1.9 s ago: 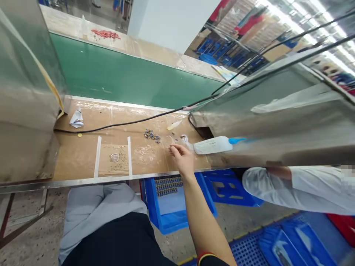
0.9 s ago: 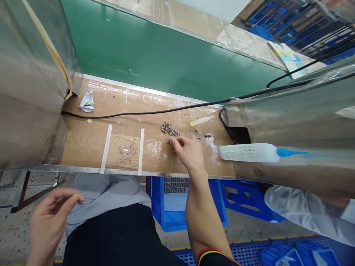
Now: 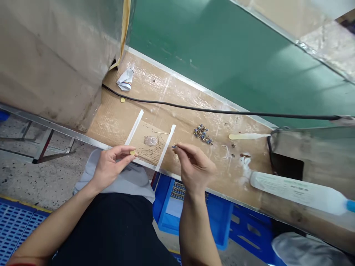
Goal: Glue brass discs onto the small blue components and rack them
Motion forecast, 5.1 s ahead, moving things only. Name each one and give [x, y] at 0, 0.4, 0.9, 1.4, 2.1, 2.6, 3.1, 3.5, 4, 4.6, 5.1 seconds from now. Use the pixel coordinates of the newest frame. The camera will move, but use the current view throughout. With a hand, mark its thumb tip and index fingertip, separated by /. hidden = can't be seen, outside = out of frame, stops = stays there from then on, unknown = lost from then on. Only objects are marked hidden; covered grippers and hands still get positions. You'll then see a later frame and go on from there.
small blue component: [174, 149] [159, 141] [154, 141] [153, 142] [157, 141] [157, 141] [157, 141] [157, 141] [167, 149] [144, 164] [143, 165]
brass disc: [133, 153] [130, 157] [128, 160] [126, 163] [124, 158] [125, 158] [126, 158] [127, 158] [134, 159] [140, 164] [139, 165]
left hand: [135, 156]/[135, 150] [132, 158]/[131, 154] [128, 160]/[130, 161] [128, 157]/[128, 155] [128, 160]/[130, 156] [129, 161]/[129, 155] [129, 161]/[130, 155] [129, 160]/[131, 154] [136, 163]/[140, 155] [140, 168]/[147, 158] [139, 169]/[147, 158]
right hand: [178, 148]/[177, 145] [164, 143]/[161, 141] [161, 143]/[156, 142] [160, 145]/[154, 143] [162, 143]/[158, 141] [163, 143]/[159, 141] [162, 143]/[159, 141] [163, 143]/[158, 141] [169, 151]/[169, 147] [150, 166]/[147, 165] [149, 167]/[145, 167]

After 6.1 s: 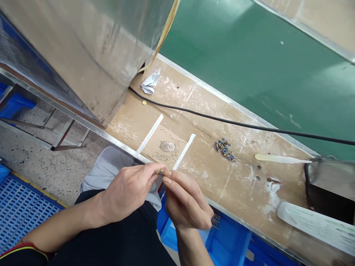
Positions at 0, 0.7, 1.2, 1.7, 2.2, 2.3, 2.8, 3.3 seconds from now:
small blue component: [161, 173] [166, 183] [175, 183] [212, 207] [207, 219] [205, 216] [204, 214] [219, 222]
brass disc: [160, 173] [164, 181] [174, 179] hidden hidden hidden hidden hidden
left hand: [157, 176]/[168, 169] [161, 176]/[170, 176] [168, 176]/[176, 163] [195, 206]/[192, 179] [182, 204]/[183, 180] [181, 204]/[182, 180] [180, 204]/[183, 183] [176, 202]/[179, 181]
right hand: [166, 180]/[167, 180] [171, 181]/[178, 179] [183, 179]/[183, 178] [218, 213]/[219, 210] [212, 215]/[211, 217] [208, 213]/[208, 214] [206, 211]/[205, 212] [227, 221]/[217, 221]

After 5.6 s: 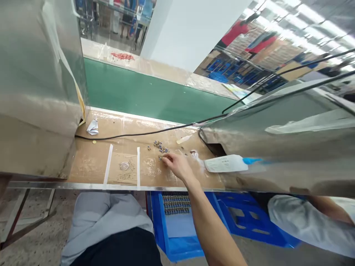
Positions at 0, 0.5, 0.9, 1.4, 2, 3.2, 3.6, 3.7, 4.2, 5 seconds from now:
small blue component: [161, 157] [157, 157] [154, 157] [134, 165] [126, 167] [128, 166] [128, 166] [128, 166] [130, 167] [126, 168]
brass disc: hidden hidden hidden [102, 173] [103, 177] [104, 177] [104, 177] [104, 177] [105, 178] [111, 185]
right hand: [163, 157]/[160, 158] [159, 157]/[159, 159] [155, 156]/[153, 158] [138, 167]/[136, 166] [130, 167]/[125, 168] [133, 167]/[128, 166] [132, 167]/[128, 166] [132, 167]/[128, 166] [135, 167]/[130, 166] [132, 170]/[126, 169]

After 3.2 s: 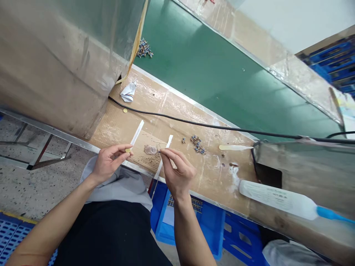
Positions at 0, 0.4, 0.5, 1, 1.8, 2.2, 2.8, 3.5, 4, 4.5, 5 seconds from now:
small blue component: [159, 151] [158, 150] [158, 150] [163, 153] [157, 152] [156, 151] [160, 154] [152, 167] stops
brass disc: [128, 151] [127, 151] [128, 151] [129, 153] [134, 163] [134, 162] [135, 163] [141, 167] [155, 169] [158, 168] [158, 167]
left hand: [130, 154]/[132, 147] [130, 154]/[132, 147] [130, 155]/[132, 147] [131, 156]/[133, 149] [136, 166]/[139, 158] [135, 165]/[139, 157] [136, 165]/[139, 158] [142, 170]/[146, 162] [153, 171]/[151, 165] [155, 169]/[150, 163] [155, 169]/[156, 165]
right hand: [164, 154]/[160, 151] [163, 153]/[159, 150] [163, 153]/[159, 150] [167, 155]/[163, 152] [162, 156]/[157, 154] [161, 156]/[156, 153] [165, 158]/[162, 155] [156, 173]/[155, 172] [160, 172]/[160, 170] [163, 171]/[160, 166] [162, 169]/[157, 165]

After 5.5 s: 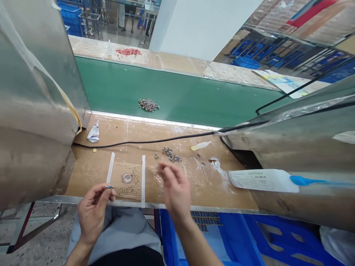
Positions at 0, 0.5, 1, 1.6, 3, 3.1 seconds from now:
small blue component: [109, 188] [101, 185] [101, 183] [101, 180] [94, 188] [92, 187]
brass disc: [113, 188] [104, 184] [104, 182] [104, 180] [97, 188] [96, 187]
heap of small blue components: [148, 106] [151, 104] [153, 121] [158, 141] [160, 144] [160, 144]
left hand: [109, 188]/[109, 187] [100, 183]/[100, 184] unknown
right hand: [163, 165]/[160, 161] [154, 95]/[152, 96] [148, 115]/[150, 118] [152, 117]/[148, 115] [206, 169]/[210, 159] [207, 171]/[210, 161]

